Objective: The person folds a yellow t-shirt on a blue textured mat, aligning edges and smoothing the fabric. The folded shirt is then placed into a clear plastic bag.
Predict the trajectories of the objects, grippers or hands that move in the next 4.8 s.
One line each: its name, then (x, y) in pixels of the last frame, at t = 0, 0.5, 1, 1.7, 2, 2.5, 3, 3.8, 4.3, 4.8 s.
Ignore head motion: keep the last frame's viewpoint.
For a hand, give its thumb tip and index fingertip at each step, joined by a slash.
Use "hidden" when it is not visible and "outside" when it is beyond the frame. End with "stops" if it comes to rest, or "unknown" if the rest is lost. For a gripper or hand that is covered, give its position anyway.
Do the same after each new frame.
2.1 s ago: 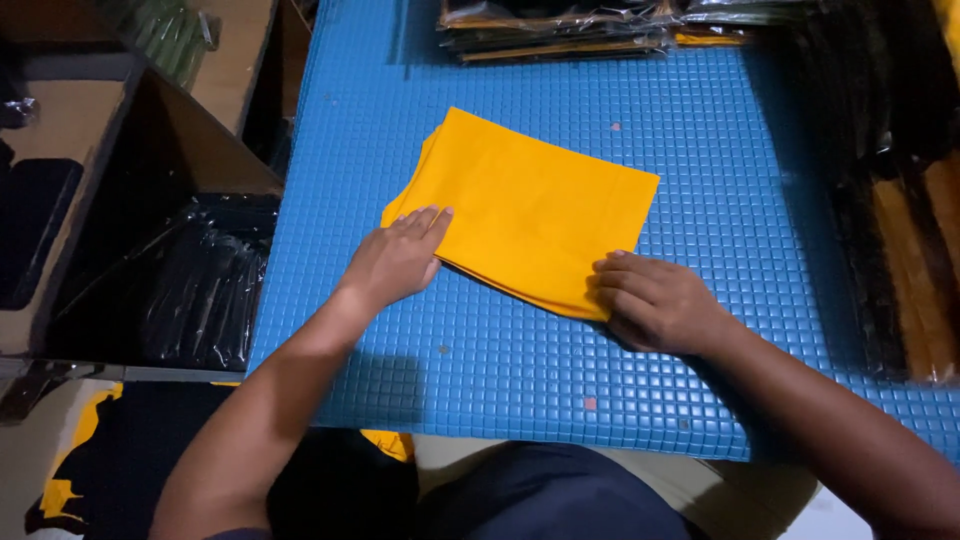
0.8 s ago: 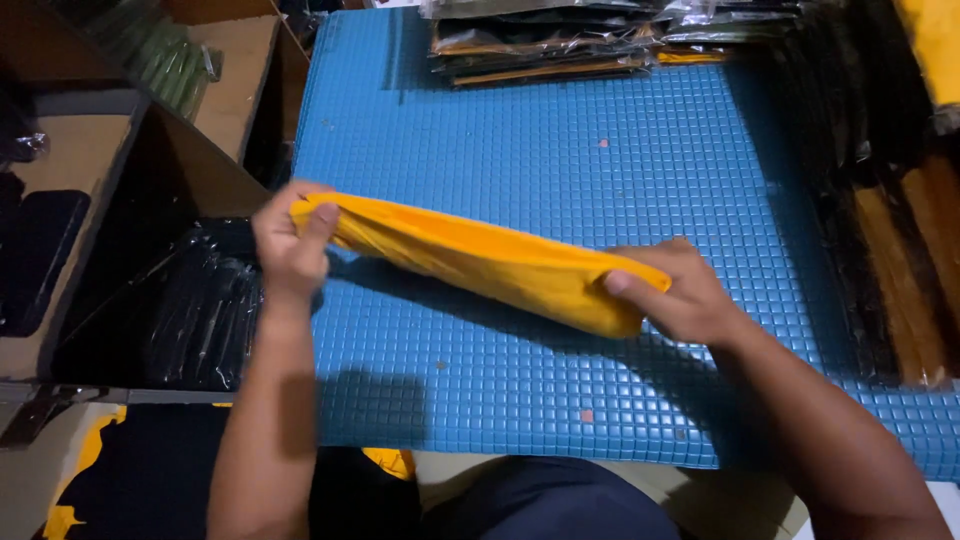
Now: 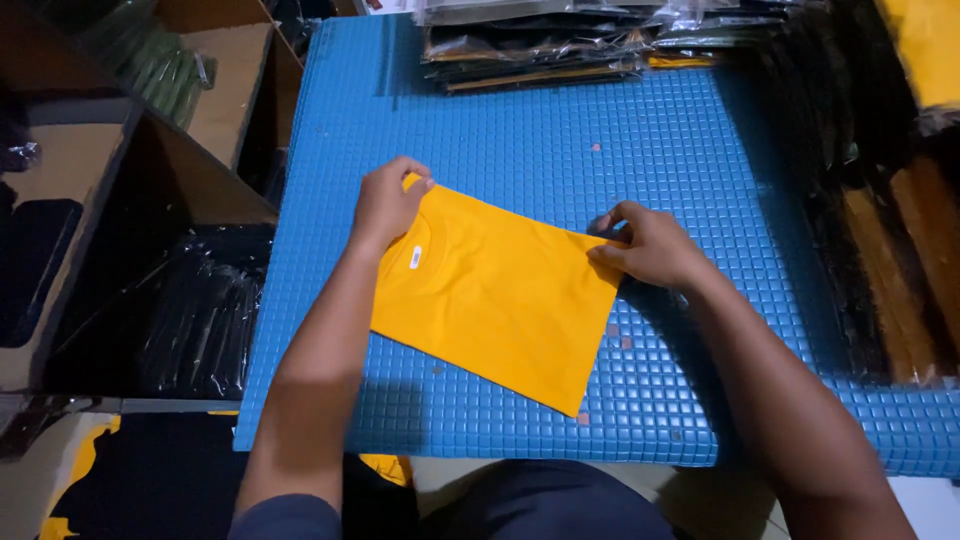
folded yellow t-shirt: (495, 294) (519, 292) (509, 284) (521, 266) (523, 270) (520, 258) (514, 256) (513, 254) (515, 258) (517, 271)
left hand: (430, 181)/(428, 171) (556, 171)/(553, 129) (520, 295)/(485, 248) (520, 283)/(488, 230) (523, 290)/(480, 229) (477, 218)/(446, 173) (505, 298)/(483, 247) (540, 385)/(496, 312) (499, 383)/(466, 325) (562, 427)/(536, 359)
right hand: (596, 253)/(604, 232) (621, 321)/(634, 317) (529, 304)/(516, 250) (543, 253)/(547, 206) (558, 233)/(577, 183) (547, 211)/(566, 148) (522, 305)/(512, 249) (542, 374)/(547, 296) (572, 368)/(585, 293) (619, 345)/(586, 305)

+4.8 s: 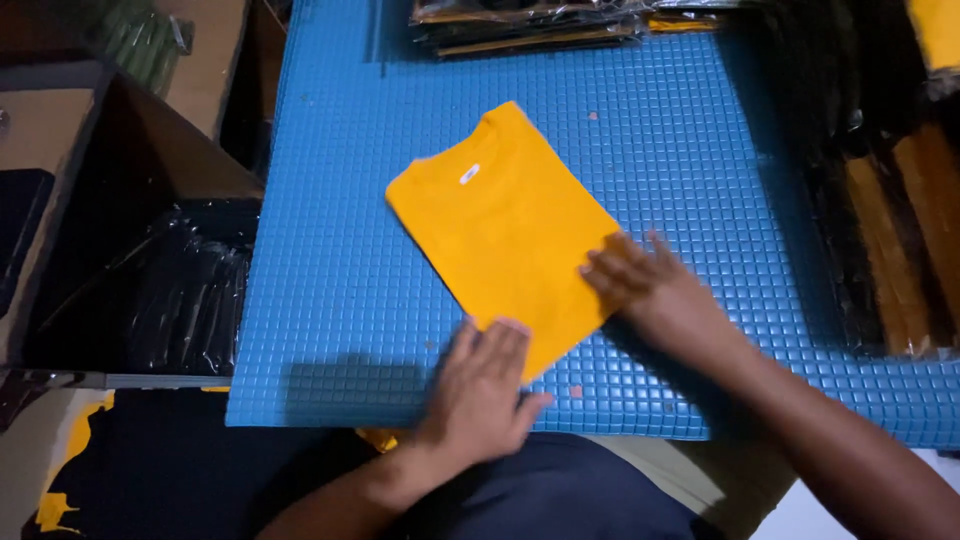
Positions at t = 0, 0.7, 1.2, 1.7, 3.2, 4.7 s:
folded yellow t-shirt: (510, 239) (529, 251) (530, 255) (529, 253) (537, 246) (516, 241)
left hand: (555, 394)/(529, 328) (530, 229)/(509, 170) (537, 240)/(522, 177) (513, 190)/(472, 138) (573, 299)/(592, 246) (505, 241)/(483, 186)
right hand: (613, 314)/(580, 274) (521, 302)/(570, 229) (579, 292)/(639, 223) (566, 292)/(597, 220) (593, 360)/(579, 291) (558, 271)/(552, 208)

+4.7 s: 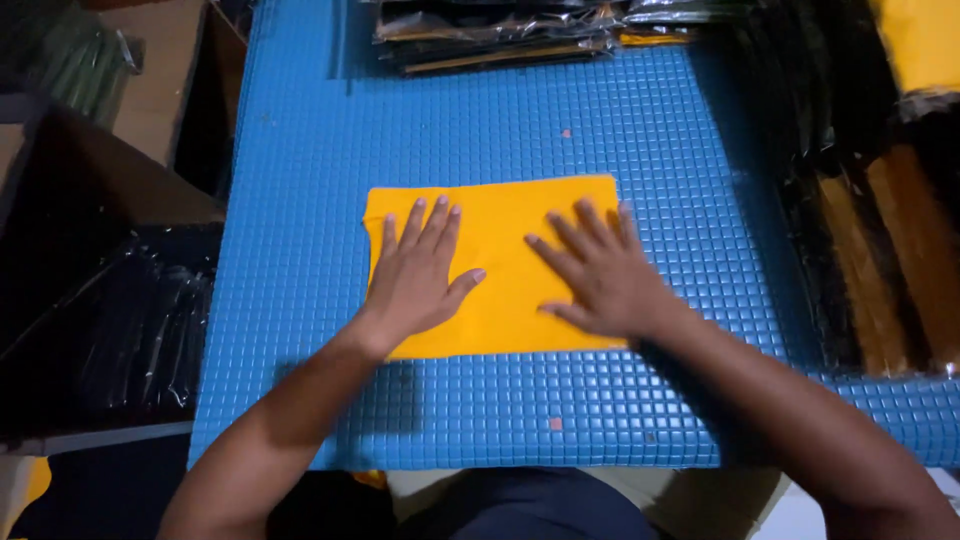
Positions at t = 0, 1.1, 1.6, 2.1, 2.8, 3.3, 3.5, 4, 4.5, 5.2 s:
folded yellow t-shirt: (492, 270) (529, 275) (531, 276) (533, 274) (504, 319) (491, 312) (499, 326) (508, 325) stops
clear plastic bag: hidden hidden hidden hidden outside outside outside (484, 86) (471, 181) (490, 154)
left hand: (481, 271)/(457, 212) (496, 232)/(483, 183) (513, 221)/(491, 167) (472, 219)/(441, 173) (502, 279)/(483, 234) (500, 251)/(475, 193) (515, 266)/(485, 205) (316, 186)/(396, 182) (393, 224)/(399, 193) (397, 216)/(410, 204)
right hand: (537, 300)/(528, 235) (501, 241)/(506, 190) (559, 199)/(573, 147) (596, 190)/(609, 146) (504, 309)/(513, 234) (506, 35)/outside outside (516, 175)/(503, 172) (510, 236)/(506, 244) (523, 226)/(523, 202)

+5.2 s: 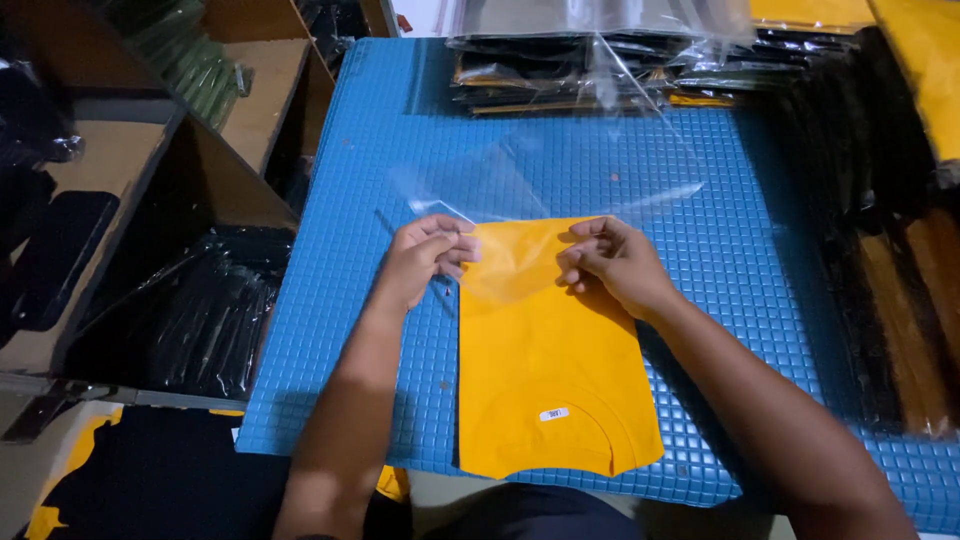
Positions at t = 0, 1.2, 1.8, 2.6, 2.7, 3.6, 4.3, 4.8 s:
clear plastic bag: (547, 187) (512, 248) (522, 241) (536, 246) (539, 243) (599, 257) (598, 267) (600, 283)
left hand: (457, 235)/(469, 226) (543, 295)/(552, 295) (577, 300)/(589, 292) (603, 314)/(615, 294) (611, 322)/(621, 308) (699, 381)/(702, 368) (478, 225)/(485, 249) (493, 239)/(504, 251)
right hand: (571, 255)/(573, 233) (536, 310)/(519, 231) (586, 278)/(588, 289) (601, 298)/(575, 236) (593, 289)/(574, 222) (543, 253)/(546, 203) (528, 256)/(536, 195) (509, 246)/(489, 227)

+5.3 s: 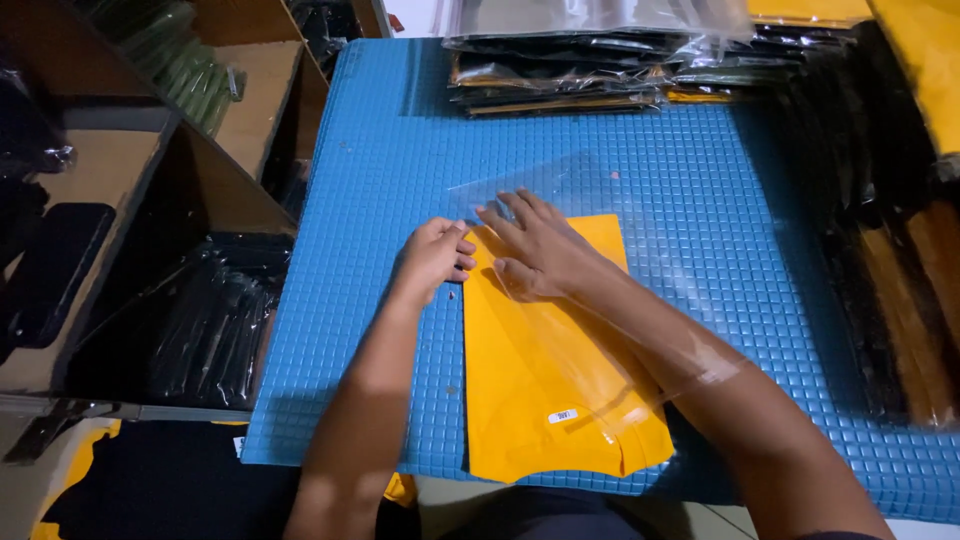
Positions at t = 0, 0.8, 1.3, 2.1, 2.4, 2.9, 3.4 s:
left hand: (459, 222)/(466, 233) (449, 225)/(459, 237) (452, 225)/(459, 231) (429, 207)/(437, 203) (426, 205)/(434, 198) (430, 204)/(437, 200) (425, 203)/(429, 199)
right hand: (497, 269)/(476, 215) (483, 291)/(500, 187) (497, 239)/(539, 193) (485, 268)/(457, 235) (482, 278)/(453, 241) (493, 292)/(457, 226) (490, 302)/(449, 211)

